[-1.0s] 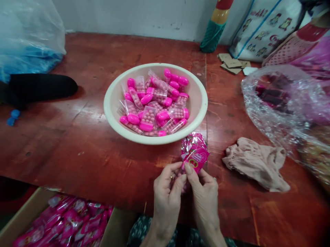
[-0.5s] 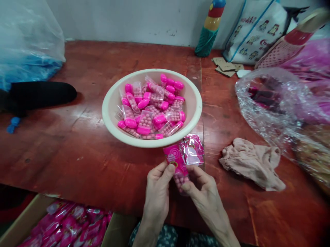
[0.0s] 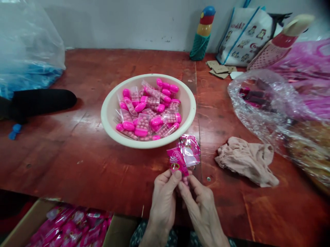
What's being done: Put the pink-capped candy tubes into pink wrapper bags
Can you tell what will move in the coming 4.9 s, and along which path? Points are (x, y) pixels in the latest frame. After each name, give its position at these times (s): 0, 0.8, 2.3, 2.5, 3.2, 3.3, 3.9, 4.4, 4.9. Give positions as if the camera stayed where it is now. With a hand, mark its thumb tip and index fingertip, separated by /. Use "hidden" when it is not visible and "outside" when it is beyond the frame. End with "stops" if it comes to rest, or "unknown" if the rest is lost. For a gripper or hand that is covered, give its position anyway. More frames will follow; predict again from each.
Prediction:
pink printed wrapper bag: (177, 163) (181, 168) hidden hidden hidden hidden hidden hidden hidden
pink printed wrapper bag: (190, 152) (190, 152) (190, 152) (190, 152) (190, 152) (190, 152) (194, 156) (195, 160) (198, 167)
right hand: (179, 183)/(177, 185) (185, 182)/(181, 194) (242, 168)/(242, 156) (244, 172)/(240, 158) (236, 152)/(231, 149) (208, 149)/(208, 146) (204, 151)/(199, 149) (200, 166)/(204, 153) (207, 174)/(205, 185)

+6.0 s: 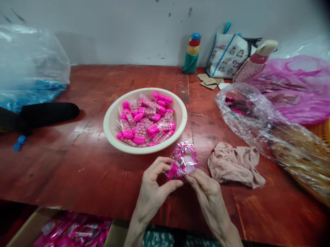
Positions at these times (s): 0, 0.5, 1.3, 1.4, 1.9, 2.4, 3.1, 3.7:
pink printed wrapper bag: (175, 172) (144, 179) (115, 171) (120, 171) (140, 171) (148, 172) (146, 169) (155, 169)
pink-capped candy tube: hidden hidden (163, 138) (164, 152) (168, 172) (174, 176) (175, 175) (169, 181)
left hand: (181, 180)/(178, 175) (145, 174)/(146, 173) (110, 167)/(113, 163) (116, 166)/(118, 162) (139, 167)/(137, 158) (148, 166)/(147, 157) (154, 171)/(140, 158) (166, 175)/(165, 165)
right hand: (188, 177)/(185, 187) (182, 163)/(181, 176) (156, 134)/(163, 131) (159, 149)/(167, 144) (162, 171)/(170, 167) (169, 177)/(175, 168) (168, 178)/(175, 169) (164, 183)/(173, 176)

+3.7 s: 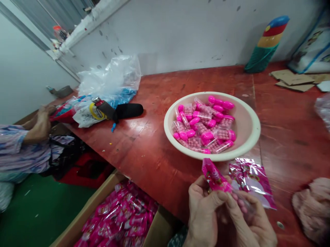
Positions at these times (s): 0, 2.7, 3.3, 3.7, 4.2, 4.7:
pink-capped candy tube: (233, 199) hidden outside outside outside outside
pink printed wrapper bag: hidden hidden hidden hidden (285, 169) (270, 185)
left hand: (233, 192)/(229, 179) (239, 190)/(241, 186) (247, 174)/(251, 175) (265, 173)/(256, 168) (254, 161)/(258, 168) (232, 172)/(226, 185)

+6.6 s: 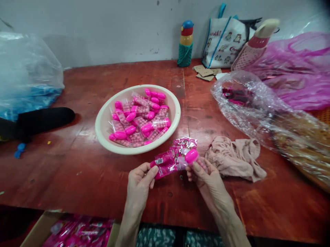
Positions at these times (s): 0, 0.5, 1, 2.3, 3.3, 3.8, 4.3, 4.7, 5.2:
pink printed wrapper bag: (164, 167) (168, 167) (170, 163) (166, 168) (165, 167) (171, 169) (170, 169) (166, 167) (167, 167)
pink-capped candy tube: (196, 161) (189, 164) (188, 162) (185, 168) (189, 166) (190, 165) (190, 164) (189, 169) (190, 170)
left hand: (158, 167)/(155, 177) (162, 167)/(161, 183) (161, 165)/(161, 156) (160, 162)/(160, 161) (161, 161)/(163, 158) (167, 164)/(171, 161) (173, 169)/(175, 160) (168, 165)/(170, 157) (169, 166)/(171, 156)
right hand: (193, 164)/(194, 162) (187, 168)/(188, 165) (187, 165)/(186, 161) (180, 167)/(180, 170) (184, 166)/(185, 167) (181, 169)/(187, 164) (182, 167)/(187, 165) (183, 171)/(186, 171) (183, 172)/(185, 173)

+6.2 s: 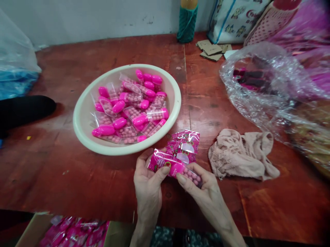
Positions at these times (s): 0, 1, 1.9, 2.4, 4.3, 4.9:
pink printed wrapper bag: (161, 163) (171, 169) (161, 172) (159, 173) (165, 183) (156, 187)
pink-capped candy tube: (185, 173) (177, 192) (170, 195) (169, 192) (168, 192) (160, 192)
left hand: (169, 164)/(155, 152) (174, 185)/(178, 192) (164, 190)/(177, 182) (168, 185)/(177, 175) (166, 188)/(178, 182) (149, 186)/(150, 170)
right hand: (180, 176)/(179, 177) (184, 189)/(179, 200) (171, 215)/(163, 191) (170, 205)/(166, 188) (161, 204)/(164, 216) (162, 201)/(159, 210)

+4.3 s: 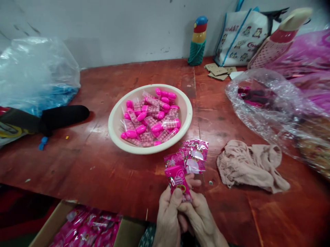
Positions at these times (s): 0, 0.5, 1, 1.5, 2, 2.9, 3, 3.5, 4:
pink printed wrapper bag: (178, 181) (170, 184) (98, 208) hidden hidden hidden hidden hidden hidden
pink-capped candy tube: (181, 189) (174, 189) (97, 214) hidden hidden hidden hidden hidden hidden
pink printed wrapper bag: (195, 159) (195, 159) (195, 159) (195, 159) (195, 159) (195, 159) (193, 160) (191, 161) (185, 160)
pink printed wrapper bag: hidden hidden hidden hidden hidden hidden hidden (193, 160) (206, 158)
crumpled beige cloth: (251, 165) (251, 165) (251, 165) (251, 161) (254, 159) (253, 166) stops
left hand: (180, 185)/(189, 181) (166, 181)/(166, 169) (95, 202)/(92, 193) (137, 195)/(139, 182) (239, 174)/(245, 161) (178, 169)/(188, 165) (179, 168)/(188, 166) (190, 158)/(194, 162) (190, 159)/(191, 156)
right hand: (175, 199)/(177, 212) (175, 198)/(171, 209) (215, 190)/(216, 178) (243, 167)/(241, 163) (250, 167)/(245, 159) (200, 150)/(197, 151) (200, 151)/(197, 149) (197, 162)/(190, 156) (208, 159)/(205, 159)

